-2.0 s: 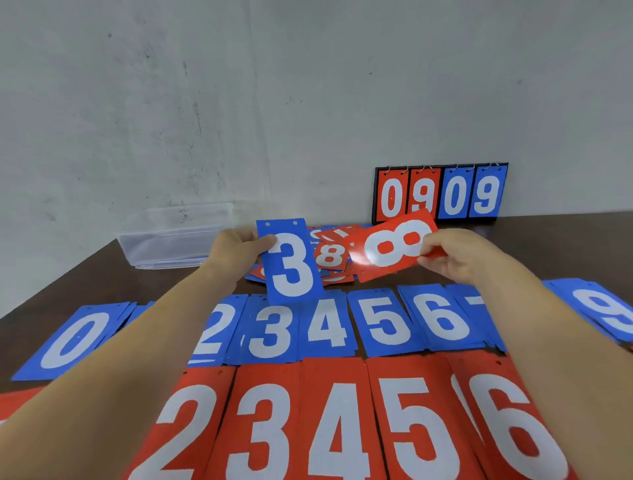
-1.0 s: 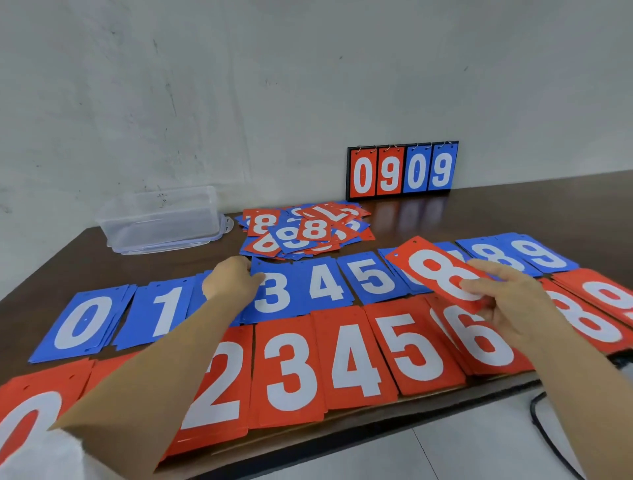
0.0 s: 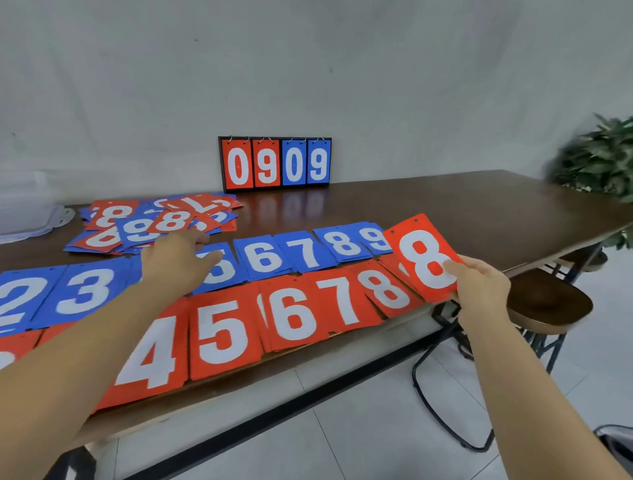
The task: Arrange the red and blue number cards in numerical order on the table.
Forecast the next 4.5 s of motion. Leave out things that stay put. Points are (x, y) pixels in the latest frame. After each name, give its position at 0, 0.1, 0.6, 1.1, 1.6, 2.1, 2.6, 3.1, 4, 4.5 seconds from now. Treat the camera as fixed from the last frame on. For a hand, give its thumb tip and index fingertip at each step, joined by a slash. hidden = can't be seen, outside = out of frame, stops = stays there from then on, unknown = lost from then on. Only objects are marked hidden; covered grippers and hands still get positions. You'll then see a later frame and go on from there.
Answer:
red 8 card: (426, 257) (409, 262) (379, 286) stops
blue 9 card: (136, 230) (136, 230) (136, 230) (136, 230) (136, 230) (136, 230) (136, 230) (141, 230) (119, 213) (141, 211)
red 8 card: (172, 221) (172, 221) (172, 221) (172, 221) (172, 221) (172, 221) (172, 221) (187, 225) (184, 219) (204, 198)
left hand: (220, 249)/(204, 235) (235, 249)/(220, 237) (261, 262)/(241, 248) (247, 260)/(226, 245) (191, 232)/(175, 213) (111, 227)/(95, 218) (153, 232)/(103, 231) (146, 232)/(114, 224) (99, 213)/(92, 209) (122, 212)/(118, 201)
right hand: (443, 262)/(446, 258) (427, 269)/(429, 263) (398, 281)/(408, 270) (377, 269)/(384, 250) (273, 218)/(283, 192) (209, 207)/(222, 197) (153, 225)/(196, 207) (190, 235)/(194, 213) (195, 212)/(203, 203) (217, 203)/(224, 201)

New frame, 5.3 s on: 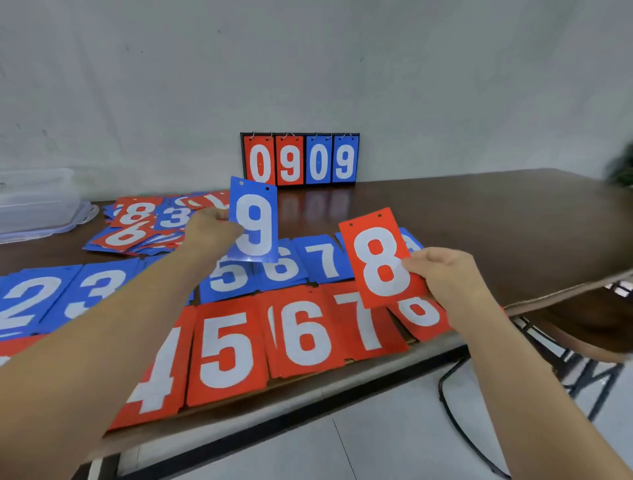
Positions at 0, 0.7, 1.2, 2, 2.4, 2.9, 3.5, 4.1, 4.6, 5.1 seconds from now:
blue 9 card: (253, 222) (342, 234) (391, 233) (403, 243) stops
red 8 card: (381, 259) (417, 306) stops
blue 3 card: (174, 217) (174, 217) (174, 217) (174, 217) (174, 217) (174, 217) (174, 217) (174, 217) (167, 213) (76, 213)
left hand: (239, 228)/(240, 224) (336, 237)/(329, 233) (390, 233)/(376, 227) (400, 234)/(380, 228) (344, 232)/(322, 220) (216, 249)/(195, 244) (109, 233)/(97, 231) (106, 234)/(94, 229) (116, 221)/(107, 219) (75, 218)/(69, 215)
right hand: (403, 264)/(400, 268) (444, 300)/(448, 313) (452, 260)/(453, 247) (454, 263)/(451, 255) (414, 259)/(408, 250) (289, 243)/(288, 240) (213, 218)/(220, 228) (161, 222)/(196, 203) (185, 215)/(189, 217) (214, 203)/(214, 206)

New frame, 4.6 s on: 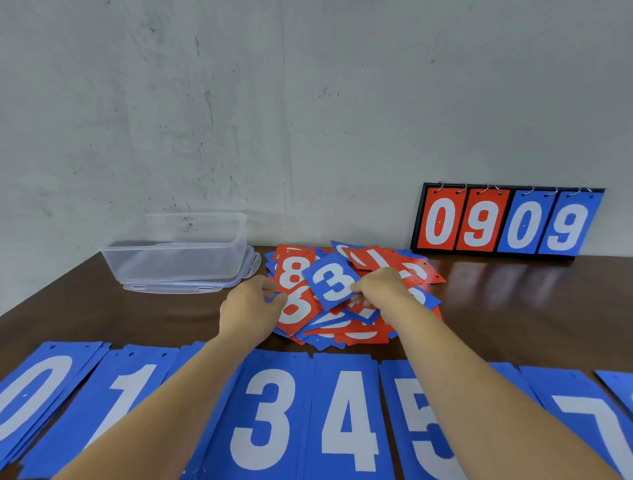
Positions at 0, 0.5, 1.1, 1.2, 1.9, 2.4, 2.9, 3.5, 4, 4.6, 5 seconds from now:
blue 3 card: (333, 281) (250, 277) (250, 289) (253, 290) (257, 297) (260, 387) (265, 413) (263, 419) stops
red 7 card: hidden (337, 290) (320, 304) (321, 303) (322, 290) (360, 283) (452, 354) outside outside stops
left hand: (286, 292)/(275, 285) (248, 285)/(243, 279) (248, 295)/(240, 288) (250, 295)/(241, 288) (250, 304)/(250, 297) (250, 396)/(248, 383) (252, 416)/(223, 402) (396, 479)/(360, 420) outside (392, 439)/(363, 388) (275, 334)/(260, 315)
right hand: (354, 287)/(358, 291) (393, 280)/(397, 287) (361, 304)/(340, 302) (345, 296)/(349, 286) (339, 296)/(341, 284) (372, 297)/(380, 288) (480, 367)/(479, 363) outside outside outside (462, 353)/(469, 363)

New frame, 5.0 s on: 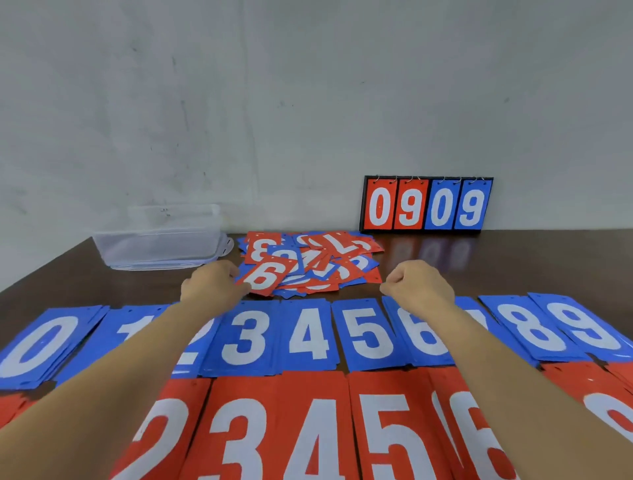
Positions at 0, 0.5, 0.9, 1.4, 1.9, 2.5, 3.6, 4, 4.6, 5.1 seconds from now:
red 6 card: (266, 275) (266, 275) (267, 273) (272, 244) (300, 246) (331, 294) (484, 444) stops
blue 9 card: (285, 256) (285, 256) (285, 256) (277, 216) (313, 217) (405, 248) (629, 361) outside (580, 317) (588, 326)
left hand: (250, 284)/(237, 273) (241, 275)/(227, 267) (239, 280)/(226, 270) (255, 257)/(237, 246) (280, 242)/(282, 247) (310, 292)/(307, 269) (461, 425)/(433, 399) (471, 415)/(442, 381) (506, 361)/(471, 320) (502, 370)/(465, 331)
right hand: (385, 284)/(390, 292) (293, 255)/(311, 251) (273, 272)/(302, 238) (287, 240)/(290, 238) (324, 232)/(333, 239) (424, 255)/(426, 253) outside outside (607, 318)/(612, 319) (605, 314)/(612, 314)

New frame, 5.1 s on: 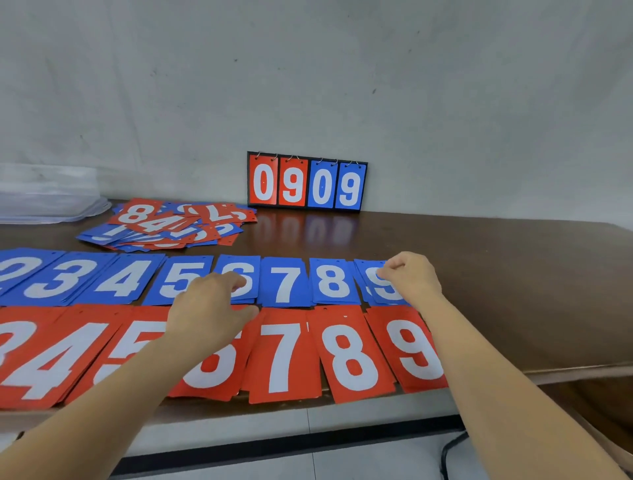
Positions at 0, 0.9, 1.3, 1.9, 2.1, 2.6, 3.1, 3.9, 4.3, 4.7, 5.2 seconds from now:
red 4 card: (158, 224) (158, 224) (158, 224) (158, 224) (152, 226) (138, 233) (136, 227) (151, 208) (122, 216) (72, 218) outside
red 1 card: hidden (180, 224) (180, 224) (176, 222) (178, 226) (181, 229) (195, 229) (120, 176) (54, 189) outside outside
left hand: (256, 303)/(242, 274) (111, 247)/(109, 236) (113, 226)/(106, 221) (145, 225)/(136, 215) (116, 220)/(113, 225) (105, 231)/(107, 232) (100, 225)/(108, 226) (110, 201)/(104, 205) (55, 210)/(69, 211) outside outside
right hand: (380, 269)/(384, 269) (202, 235)/(211, 239) (188, 227)/(191, 229) (178, 230)/(180, 221) (185, 231)/(187, 229) (164, 230)/(209, 219) (194, 237)/(219, 225) (158, 188)/(152, 202) (109, 204)/(116, 209) (34, 208)/(44, 214) outside

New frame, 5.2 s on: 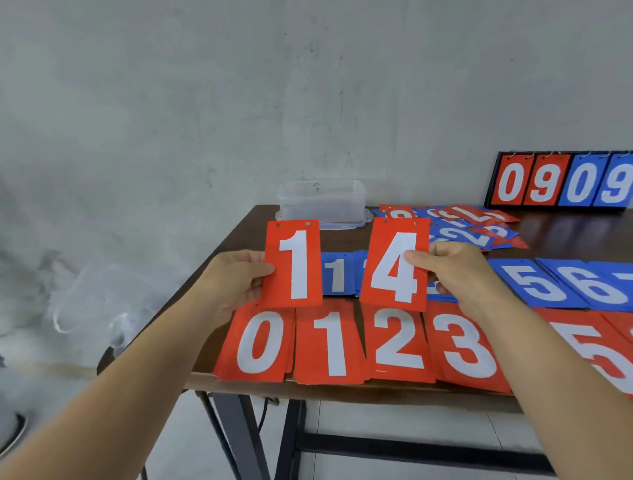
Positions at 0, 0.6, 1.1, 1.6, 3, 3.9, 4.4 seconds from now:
red 4 card: (397, 265) (470, 317) (537, 322) (498, 340) (478, 383) stops
red 1 card: (294, 263) (330, 331) (333, 340) stops
blue 1 card: hidden (405, 235) (405, 235) (405, 235) (405, 235) (391, 234) hidden
blue 2 card: (467, 237) (467, 237) (467, 237) (467, 237) (467, 237) (484, 225) (498, 222)
left hand: (271, 266)/(279, 263) (303, 320)/(296, 298) (322, 327)/(319, 300) (396, 321)/(383, 294) (397, 236)/(385, 234) (369, 231)/(368, 236) unknown
right hand: (408, 252)/(409, 261) (477, 307)/(481, 303) (561, 317)/(574, 307) (535, 331)/(554, 334) (469, 232)/(480, 224) (493, 223)/(499, 221) (502, 230)/(510, 230)

